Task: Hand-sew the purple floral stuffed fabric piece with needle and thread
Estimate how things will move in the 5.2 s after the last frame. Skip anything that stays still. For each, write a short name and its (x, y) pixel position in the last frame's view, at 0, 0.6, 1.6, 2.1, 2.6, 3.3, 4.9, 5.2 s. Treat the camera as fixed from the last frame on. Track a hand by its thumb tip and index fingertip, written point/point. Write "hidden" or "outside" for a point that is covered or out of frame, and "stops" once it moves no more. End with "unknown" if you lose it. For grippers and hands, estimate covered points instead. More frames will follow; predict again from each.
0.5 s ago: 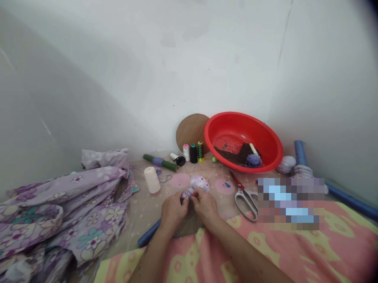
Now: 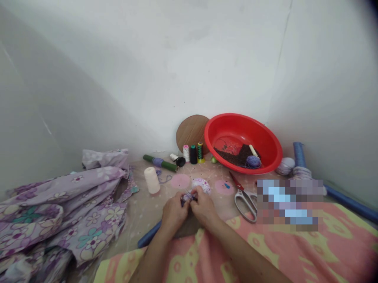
sewing needle with thread: (191, 199) (198, 187) (199, 180) (224, 166) (194, 192) (213, 176) (197, 184) (192, 194)
left hand: (188, 200)/(185, 197) (192, 202)/(187, 198) stops
right hand: (195, 202)/(192, 195) (201, 189)/(196, 186) (202, 176)/(199, 182) (227, 169)/(225, 167) (196, 194)/(196, 198) (216, 175)/(214, 179) (202, 185)/(197, 186) (196, 195)/(191, 196)

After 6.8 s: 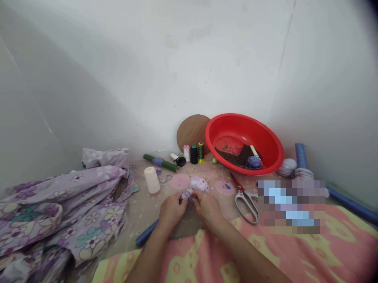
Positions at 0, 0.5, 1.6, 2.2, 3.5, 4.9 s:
sewing needle with thread: (192, 196) (192, 197) hidden (227, 171) (196, 191) (190, 196)
left hand: (186, 198)/(185, 197) (187, 200)/(185, 197) (190, 207)/(188, 199) (192, 206)/(188, 200) (193, 203)/(188, 198) (188, 198)/(186, 194)
right hand: (195, 199)/(193, 196) (196, 199)/(193, 197) (192, 192)/(190, 193) (234, 168)/(232, 168) (199, 189)/(200, 194) (194, 197)/(190, 199)

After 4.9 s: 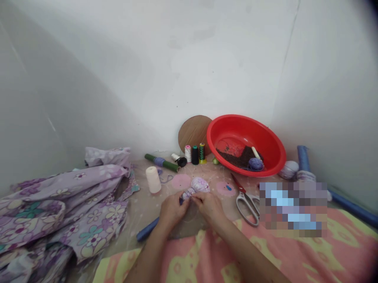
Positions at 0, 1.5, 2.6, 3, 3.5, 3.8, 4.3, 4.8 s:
purple floral stuffed fabric piece on a blue rod: (187, 194) (186, 194) (187, 195) (188, 197) (189, 199) (187, 201) (191, 202) (191, 199)
sewing needle with thread: (191, 197) (192, 196) (192, 197) (192, 199) (193, 192) (194, 188) (196, 181) (221, 168)
left hand: (189, 199)/(187, 194) (187, 198)/(187, 194) (188, 200)/(187, 195) (189, 202)/(187, 195) (192, 202)/(190, 194) (191, 204)/(191, 194) (194, 207)/(192, 196) (194, 205)/(192, 196)
right hand: (195, 198)/(191, 200) (197, 200)/(191, 197) (196, 199)/(194, 199) (194, 205)/(191, 197) (196, 195)/(196, 195) (194, 194)/(192, 195) (197, 180)/(196, 185) (223, 171)/(220, 172)

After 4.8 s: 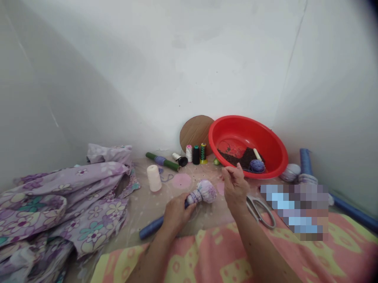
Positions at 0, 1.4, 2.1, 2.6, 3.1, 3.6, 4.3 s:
purple floral stuffed fabric piece on a blue rod: (191, 199) (191, 198) (189, 195) stops
sewing needle with thread: (223, 168) (220, 174) (212, 177) (193, 195) stops
left hand: (194, 205)/(192, 196) (194, 203)/(192, 197) (190, 199)/(188, 192) (188, 197)/(187, 193) stops
right hand: (224, 172)/(222, 173) (222, 174)/(221, 177) (216, 179)/(212, 176) (196, 197)/(190, 196) (197, 199)/(192, 195) (198, 199)/(192, 196) (197, 199)/(195, 200)

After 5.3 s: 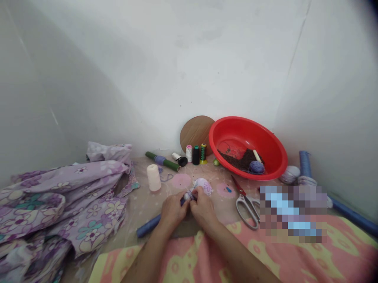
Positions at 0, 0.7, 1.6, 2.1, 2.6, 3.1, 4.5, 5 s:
sewing needle with thread: (193, 196) hidden hidden (213, 170) (221, 148) (231, 119) (195, 197) (195, 197)
right hand: (194, 201)/(192, 195) (194, 194)/(194, 194) (193, 195)/(191, 196) (216, 171)/(213, 171) unknown

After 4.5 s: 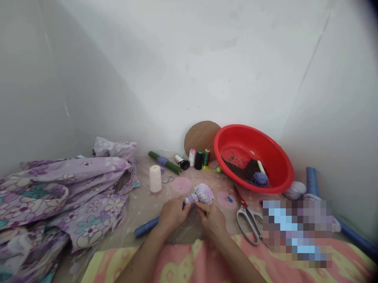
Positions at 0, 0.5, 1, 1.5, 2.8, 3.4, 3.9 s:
sewing needle with thread: (196, 203) (196, 203) (195, 202) (195, 203) (194, 203) (195, 203) (213, 193)
left hand: (191, 203)/(187, 203) (191, 204)/(187, 204) (191, 204)/(188, 204) (192, 205)/(188, 205) (192, 205)/(189, 205) (193, 210)/(193, 204) (186, 205)/(182, 194)
right hand: (201, 208)/(195, 202) (200, 209)/(192, 204) (200, 208)/(194, 203) (199, 206)/(193, 204) (199, 206)/(194, 204) (200, 210)/(195, 203) (216, 196)/(213, 197)

